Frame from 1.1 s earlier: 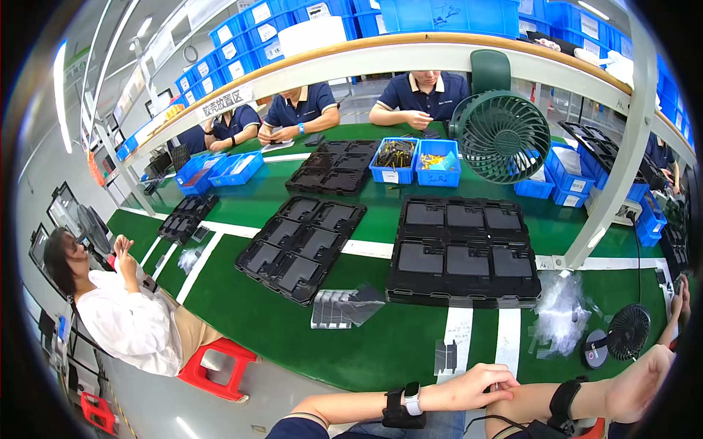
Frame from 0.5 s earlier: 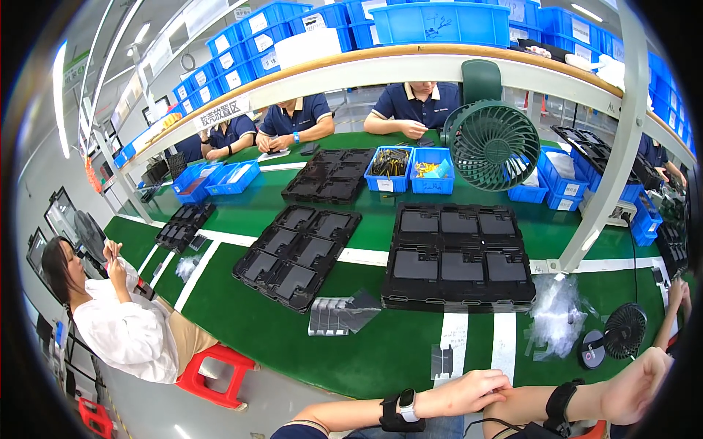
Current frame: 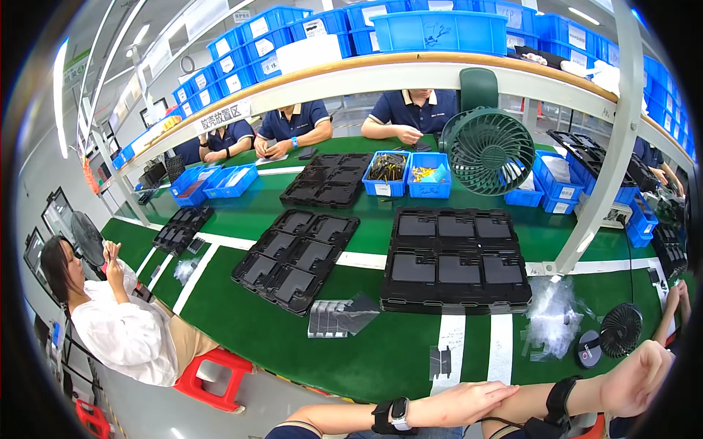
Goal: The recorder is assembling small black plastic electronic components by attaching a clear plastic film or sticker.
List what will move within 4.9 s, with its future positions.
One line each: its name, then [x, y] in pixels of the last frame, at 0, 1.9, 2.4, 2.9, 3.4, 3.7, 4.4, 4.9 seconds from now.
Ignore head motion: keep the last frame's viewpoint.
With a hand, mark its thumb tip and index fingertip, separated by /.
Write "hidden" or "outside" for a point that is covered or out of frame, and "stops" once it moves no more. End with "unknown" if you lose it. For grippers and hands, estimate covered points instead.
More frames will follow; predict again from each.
flat black plastic cover: [416, 226] [416, 226] [416, 226] [416, 226] [416, 226] [416, 226] [420, 225] [427, 265]
left hand: [495, 406]/[517, 386] [475, 405]/[521, 382] [468, 407]/[514, 381] [447, 358]/[459, 346] [436, 342]/[436, 338] [440, 350]/[441, 343] [438, 354]/[440, 348] [428, 314]/[420, 312]

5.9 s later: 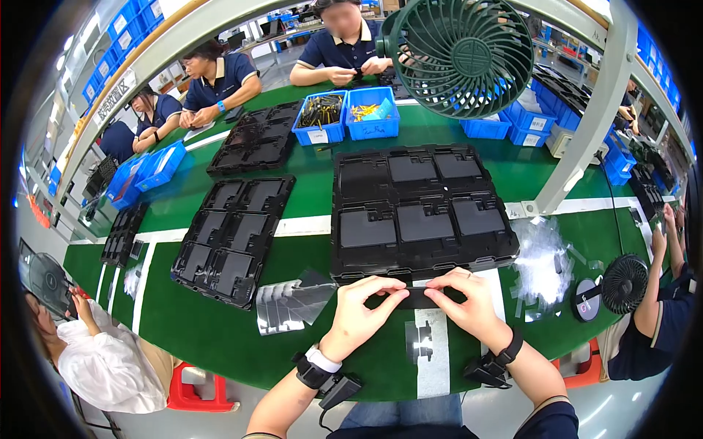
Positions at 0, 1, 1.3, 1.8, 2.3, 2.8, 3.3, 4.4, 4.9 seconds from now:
flat black plastic cover: [415, 297] [426, 301] [426, 303] [437, 311] [443, 331] [461, 350] [458, 359] hidden [455, 360]
clear film with black sticker strip: [418, 340] [418, 340] [418, 340] [418, 340] [418, 340] [417, 341] [422, 354] stops
left hand: [404, 293]/[402, 282] [411, 305]/[406, 311] [412, 308]/[406, 314] [414, 313]/[409, 322] [421, 327]/[417, 337] [413, 334]/[416, 318] [416, 350]/[417, 336] stops
right hand: [428, 295]/[429, 286] [428, 297]/[425, 267] [430, 299]/[427, 270] [456, 299]/[431, 285] [457, 314]/[444, 300] [457, 369]/[452, 339] [445, 372]/[454, 352] unknown

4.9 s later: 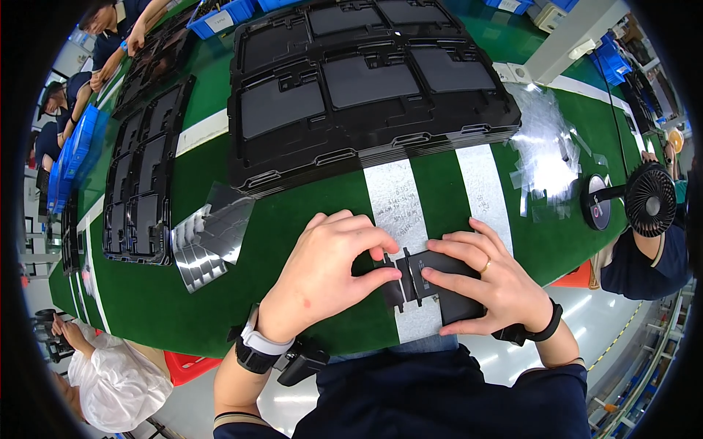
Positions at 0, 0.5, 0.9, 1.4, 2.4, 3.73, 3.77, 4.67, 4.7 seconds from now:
flat black plastic cover: [445, 285] [395, 221] [362, 202] [367, 213] [382, 238] [375, 242] [375, 242] [346, 224] [345, 219]
clear film with black sticker strip: [400, 280] [345, 190] [360, 173] [368, 177] [388, 184] [382, 170] [383, 170] [356, 181] [355, 176]
left hand: [393, 277]/[389, 253] [383, 260]/[372, 206] [348, 203]/[335, 184] [353, 212]/[340, 190] [369, 235]/[359, 205] [350, 213]/[356, 202] [350, 213]/[356, 202] [327, 233]/[321, 202] [317, 229]/[306, 201]
right hand: [445, 328]/[428, 276] [385, 279]/[389, 170] [399, 194]/[389, 163] [410, 205]/[405, 176] [419, 196]/[416, 199] [397, 233]/[381, 216] [397, 233]/[381, 216] [372, 221]/[371, 210] [367, 226]/[364, 215]

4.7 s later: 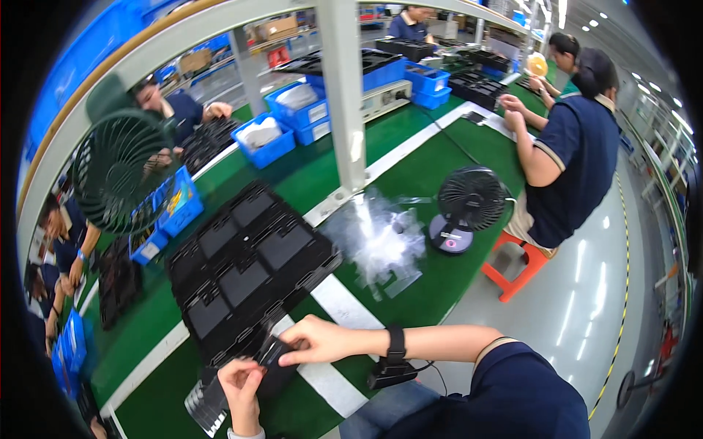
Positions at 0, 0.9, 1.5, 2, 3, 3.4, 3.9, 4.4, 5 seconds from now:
flat black plastic cover: [272, 361] [260, 350] [264, 349] [257, 353] [269, 360] [285, 370] [290, 384] [284, 354] [264, 344]
clear film with black sticker strip: [263, 336] [246, 328] [262, 323] [282, 376] stops
left hand: [260, 372]/[248, 359] [246, 357]/[247, 354] [249, 353]/[249, 355] [247, 348]/[251, 349] [262, 348]/[265, 351] [280, 353]/[280, 359] [281, 358]/[290, 364] [278, 356]/[261, 331] [261, 348]/[248, 331]
right hand: [283, 360]/[282, 354] [270, 355]/[282, 348] [278, 321]/[287, 325] [300, 353]/[279, 326] [295, 340]/[282, 333] [297, 345]/[311, 345] [313, 365]/[284, 366] [290, 343]/[295, 344] [296, 347]/[292, 340]

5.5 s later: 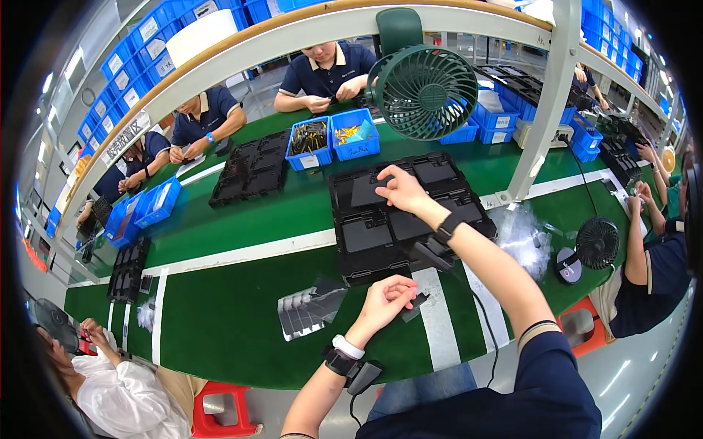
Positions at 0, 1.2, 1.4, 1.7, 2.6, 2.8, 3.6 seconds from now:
left hand: [413, 291]/[415, 286] [416, 299]/[415, 292] [420, 303]/[416, 295] [421, 303]/[416, 296] [421, 277]/[416, 254] stops
right hand: [376, 191]/[381, 181] [419, 263]/[412, 253] [419, 265]/[413, 258] [419, 267]/[413, 262] [430, 265]/[421, 250] stops

